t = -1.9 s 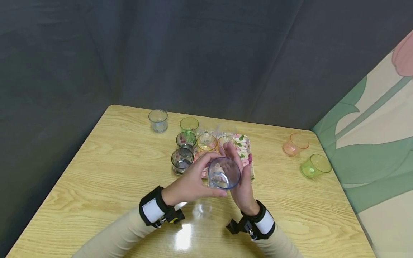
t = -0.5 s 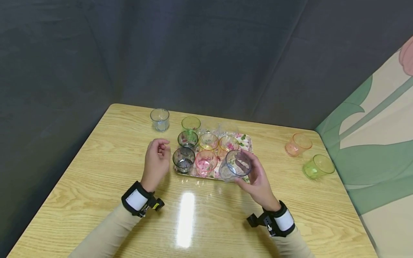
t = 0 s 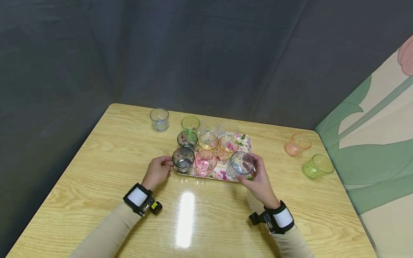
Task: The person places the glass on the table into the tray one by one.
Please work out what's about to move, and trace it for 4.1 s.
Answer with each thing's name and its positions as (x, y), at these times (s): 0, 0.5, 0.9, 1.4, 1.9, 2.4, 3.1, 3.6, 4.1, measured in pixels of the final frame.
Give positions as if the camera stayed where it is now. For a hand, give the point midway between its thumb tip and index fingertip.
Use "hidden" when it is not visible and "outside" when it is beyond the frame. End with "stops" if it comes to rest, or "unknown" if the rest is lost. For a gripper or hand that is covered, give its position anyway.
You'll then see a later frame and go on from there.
blue-tinted glass: (240, 165) (236, 167) (233, 166) (229, 166) stops
left hand: (176, 161) (179, 163) (179, 163) (179, 163) (179, 163) (179, 163) (179, 163) (176, 157) (156, 113)
right hand: (247, 165) (243, 166) (240, 166) (235, 166) (234, 166) (254, 165) (257, 180) stops

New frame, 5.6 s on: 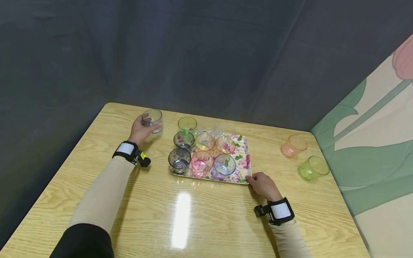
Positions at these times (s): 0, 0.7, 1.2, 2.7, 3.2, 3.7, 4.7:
blue-tinted glass: (153, 121) (150, 136) (159, 140) (221, 172) (218, 171) (217, 172) (252, 167)
left hand: (159, 119) (156, 133) (164, 138) (218, 168) (209, 164) (206, 164) (173, 157)
right hand: (254, 182) (255, 182) (254, 182) (240, 149) (225, 167) (223, 168) (258, 165)

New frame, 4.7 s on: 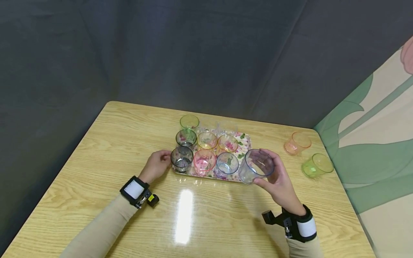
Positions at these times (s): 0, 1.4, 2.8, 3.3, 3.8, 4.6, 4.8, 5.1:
blue-tinted glass: (256, 166) (246, 137) (245, 134) stops
right hand: (262, 164) (251, 137) (251, 135) (270, 128) (336, 139) (329, 163) (325, 164) (325, 164)

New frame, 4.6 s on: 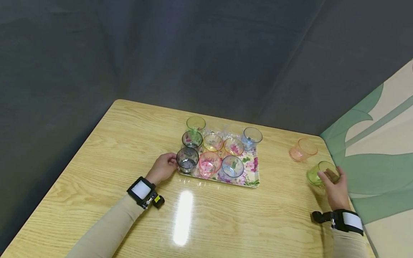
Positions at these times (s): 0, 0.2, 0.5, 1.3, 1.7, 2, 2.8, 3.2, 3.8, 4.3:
green-tinted glass: (322, 173) (322, 173) (321, 173) (319, 171) (313, 162) (298, 158) (262, 155) (255, 157) (254, 154) (253, 154)
right hand: (335, 170) (331, 171) (331, 171) (330, 168) (320, 162) (305, 158) (267, 154) (260, 155) (258, 154) (256, 153)

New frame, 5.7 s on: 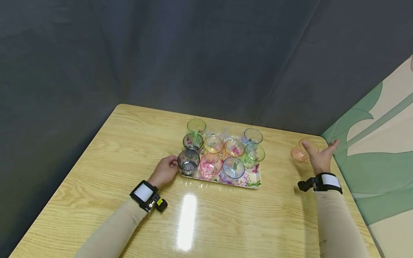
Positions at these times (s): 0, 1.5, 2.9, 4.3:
orange-tinted glass: (303, 150) (304, 149) (277, 161) (258, 174)
right hand: (327, 140) (313, 146) (280, 159) (260, 174)

